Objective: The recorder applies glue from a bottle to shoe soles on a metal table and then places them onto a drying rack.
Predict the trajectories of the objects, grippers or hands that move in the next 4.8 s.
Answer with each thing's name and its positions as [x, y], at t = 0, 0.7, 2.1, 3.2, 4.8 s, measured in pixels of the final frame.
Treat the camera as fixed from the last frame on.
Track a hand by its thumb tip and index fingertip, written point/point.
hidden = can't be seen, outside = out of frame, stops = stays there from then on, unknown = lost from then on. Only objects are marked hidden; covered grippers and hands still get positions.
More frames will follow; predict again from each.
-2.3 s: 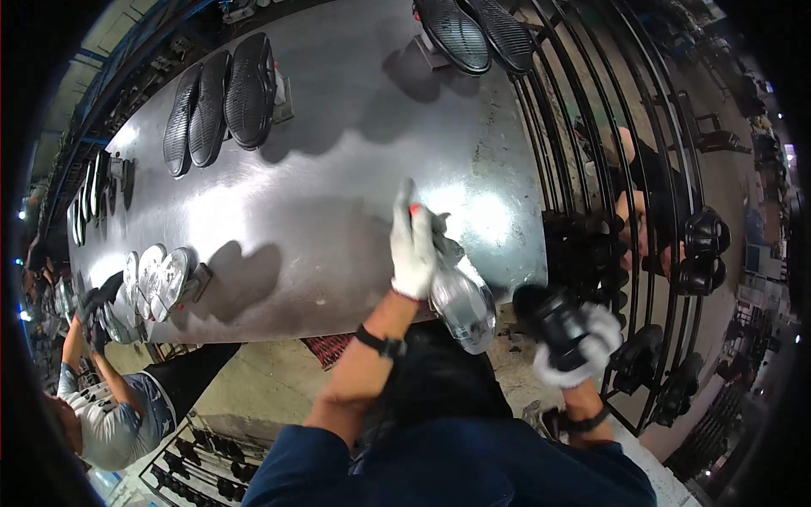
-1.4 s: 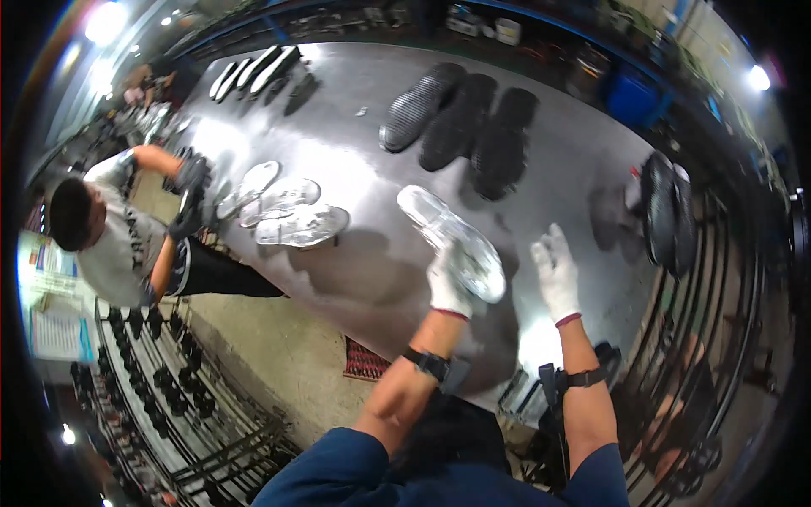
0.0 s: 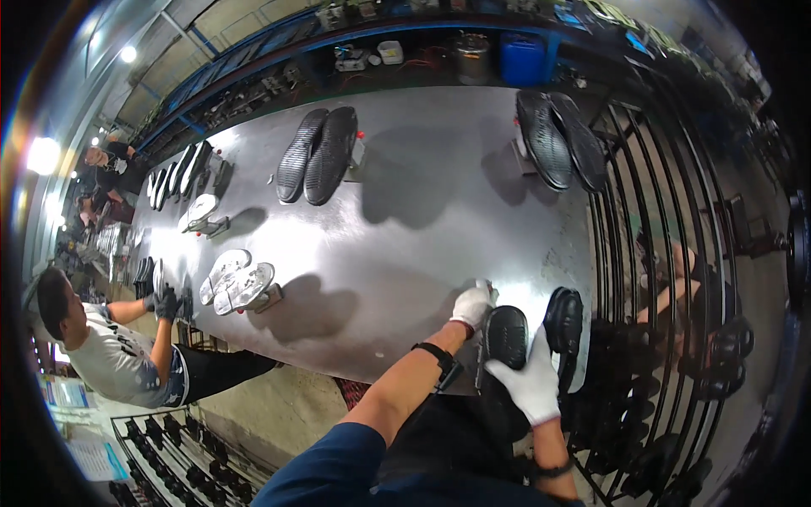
black leather shoe: [506, 361] [583, 359] [548, 318] hidden hidden
black leather shoe: [331, 155] [331, 155] [331, 155] [328, 152] [476, 326]
silver metal shoe last: hidden [499, 374] [243, 287] [243, 287] hidden
left hand: [494, 291]/[485, 288] [482, 280]/[484, 271] [406, 326]/[412, 324] [330, 173]/[347, 179] [475, 295]/[487, 305]
right hand: [495, 365]/[538, 331] [573, 399]/[620, 394] [554, 352]/[557, 358] [530, 336]/[520, 351] [481, 354]/[510, 315]

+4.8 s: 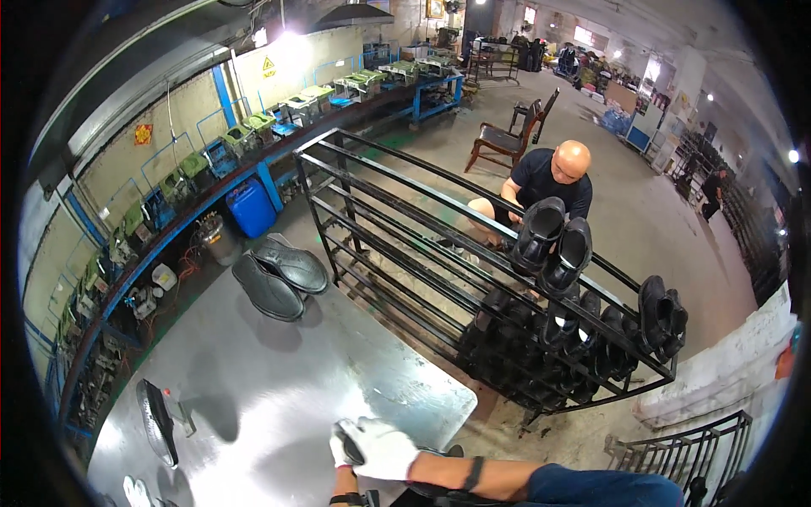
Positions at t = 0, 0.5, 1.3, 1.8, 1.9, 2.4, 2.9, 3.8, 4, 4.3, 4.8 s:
black leather shoe: [351, 446] [363, 453] [414, 394] stops
black leather shoe: [157, 422] [157, 422] [157, 422] [157, 422] [157, 422] [159, 424] [250, 440] [353, 446] [386, 466] [471, 469] [391, 411]
silver metal shoe last: hidden hidden [410, 464] [295, 449] [263, 468] outside stops
silver metal shoe last: hidden hidden hidden hidden hidden hidden hidden hidden [353, 440] [396, 466] [406, 462]
left hand: [342, 424]/[357, 421] [343, 427]/[342, 422] [363, 427]/[369, 424] [288, 448]/[289, 439] [244, 476]/[249, 465] [161, 445]/[166, 445] [279, 452]/[269, 445] [339, 415]/[343, 416] [340, 437]/[332, 426] [349, 442]/[332, 430] [360, 445]/[358, 437]
right hand: [358, 464]/[348, 425] [375, 471]/[353, 440] [449, 461]/[447, 443] [335, 421]/[335, 410] [346, 417]/[348, 414] [413, 423]/[415, 420] [357, 439]/[354, 430] [359, 465]/[352, 420] [391, 486]/[377, 455] [488, 487]/[484, 472] [438, 429]/[440, 399]

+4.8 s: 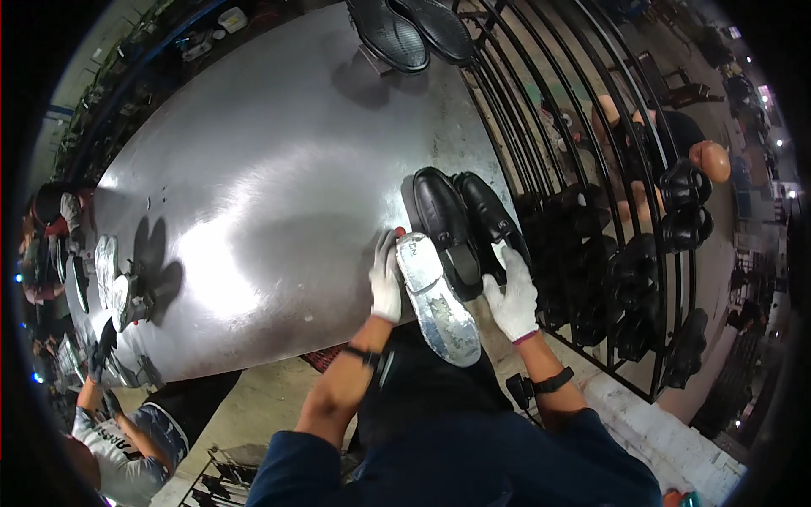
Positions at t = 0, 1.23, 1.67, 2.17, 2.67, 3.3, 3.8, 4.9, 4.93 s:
black leather shoe: [492, 222] [522, 193] hidden hidden hidden hidden hidden hidden hidden
black leather shoe: [446, 231] [488, 197] hidden hidden hidden hidden hidden hidden hidden
black leather shoe: [438, 25] [438, 25] [438, 25] [433, 23] [437, 99] [428, 273] [486, 354] [446, 202] [446, 202]
silver metal shoe last: [437, 298] hidden hidden [132, 319] stops
silver metal shoe last: hidden hidden hidden hidden hidden hidden [441, 277] [255, 258] [240, 264]
left hand: [394, 251]/[392, 240] [334, 269]/[343, 265] [315, 267]/[323, 270] [370, 224]/[355, 200] [378, 222]/[360, 200] [385, 215]/[378, 217] [448, 296]/[444, 270] [235, 262]/[247, 245] [215, 274]/[226, 255]
right hand: [485, 280]/[506, 250] [505, 237]/[504, 239] [619, 192]/[617, 196] [467, 32]/[463, 40] [438, 128]/[436, 129] [418, 295]/[455, 240] [478, 377]/[498, 352] [390, 136]/[393, 132] [392, 109]/[395, 114]

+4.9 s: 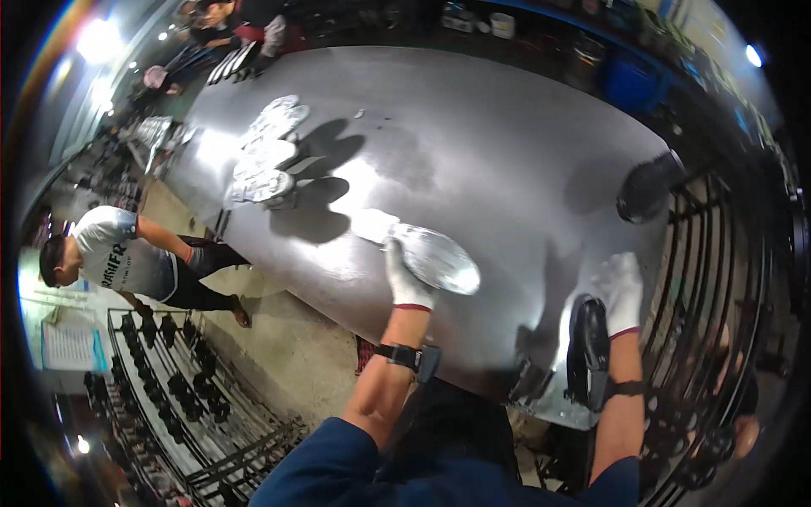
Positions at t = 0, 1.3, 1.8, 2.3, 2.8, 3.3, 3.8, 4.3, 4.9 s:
black leather shoe: [588, 349] [588, 349] [588, 349] [588, 349] [618, 333] [624, 329] [621, 329] [742, 361] [736, 403]
black leather shoe: [649, 188] [552, 395] [551, 479] [581, 380] [591, 335] [598, 331] [595, 329] [732, 338] [752, 382]
silver metal shoe last: [418, 251] [289, 205] stops
silver metal shoe last: hidden hidden [570, 423] [537, 396] [558, 374] [326, 239] [301, 234] stops
left hand: [397, 241]/[412, 232] [556, 311]/[548, 304] [545, 418]/[560, 396] [549, 317]/[551, 317] [562, 352]/[560, 332] [295, 245]/[311, 225] [388, 284]/[401, 291] [462, 321]/[459, 331] [457, 314]/[455, 324]
right hand: [626, 257]/[617, 255] [551, 393]/[600, 369] [520, 493]/[548, 491] [567, 420]/[606, 408] [591, 368]/[607, 360] [601, 361]/[605, 361] [594, 359]/[598, 363] [718, 357]/[710, 360] [747, 391]/[744, 399]

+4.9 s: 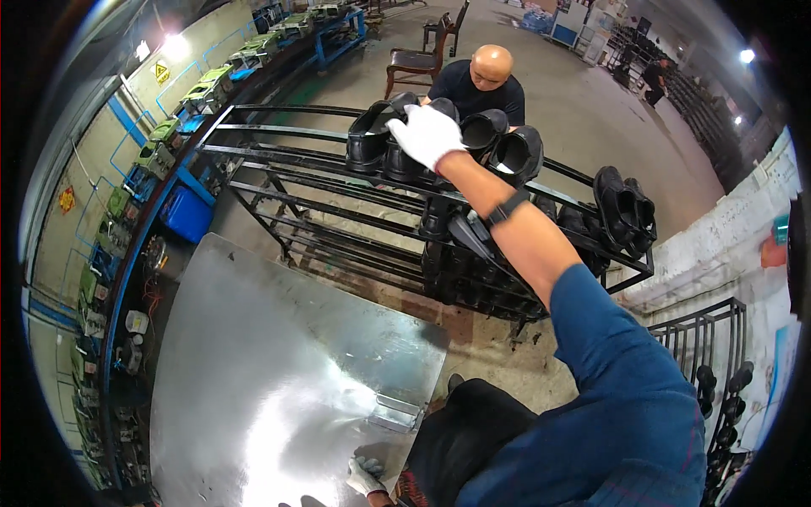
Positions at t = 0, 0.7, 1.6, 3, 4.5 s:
left hand: [350, 458]/[361, 459] [340, 459]/[353, 461] [347, 465]/[350, 462] outside outside
right hand: [394, 127]/[412, 120] [506, 136]/[517, 121] [421, 349]/[420, 348] [419, 354]/[422, 348] [332, 505]/[327, 499]

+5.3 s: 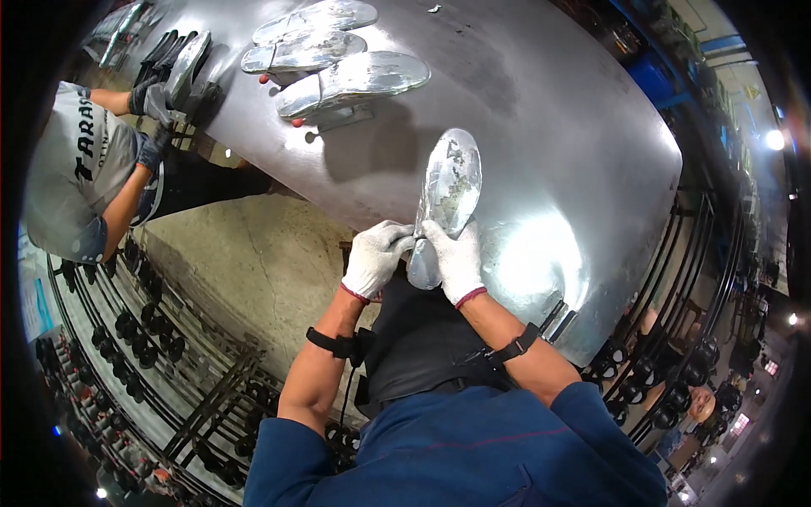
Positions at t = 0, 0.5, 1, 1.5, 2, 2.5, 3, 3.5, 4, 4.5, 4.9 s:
left hand: [414, 241]/[413, 231] [416, 233]/[412, 232] [390, 240]/[393, 238] [415, 233]/[420, 241] [418, 224]/[422, 234] [410, 268]/[404, 264] [408, 222]/[406, 214] [413, 230]/[403, 232] [445, 243]/[422, 222] [432, 237]/[408, 200] [422, 237]/[399, 186]
right hand: [429, 223]/[442, 212] [421, 225]/[448, 211] [428, 217]/[452, 205] [424, 222]/[445, 208] [421, 214]/[471, 189] [418, 212]/[479, 179] [425, 212]/[473, 180] [421, 217]/[480, 187] [441, 210]/[456, 190] [442, 211]/[451, 196] [431, 211]/[421, 196]

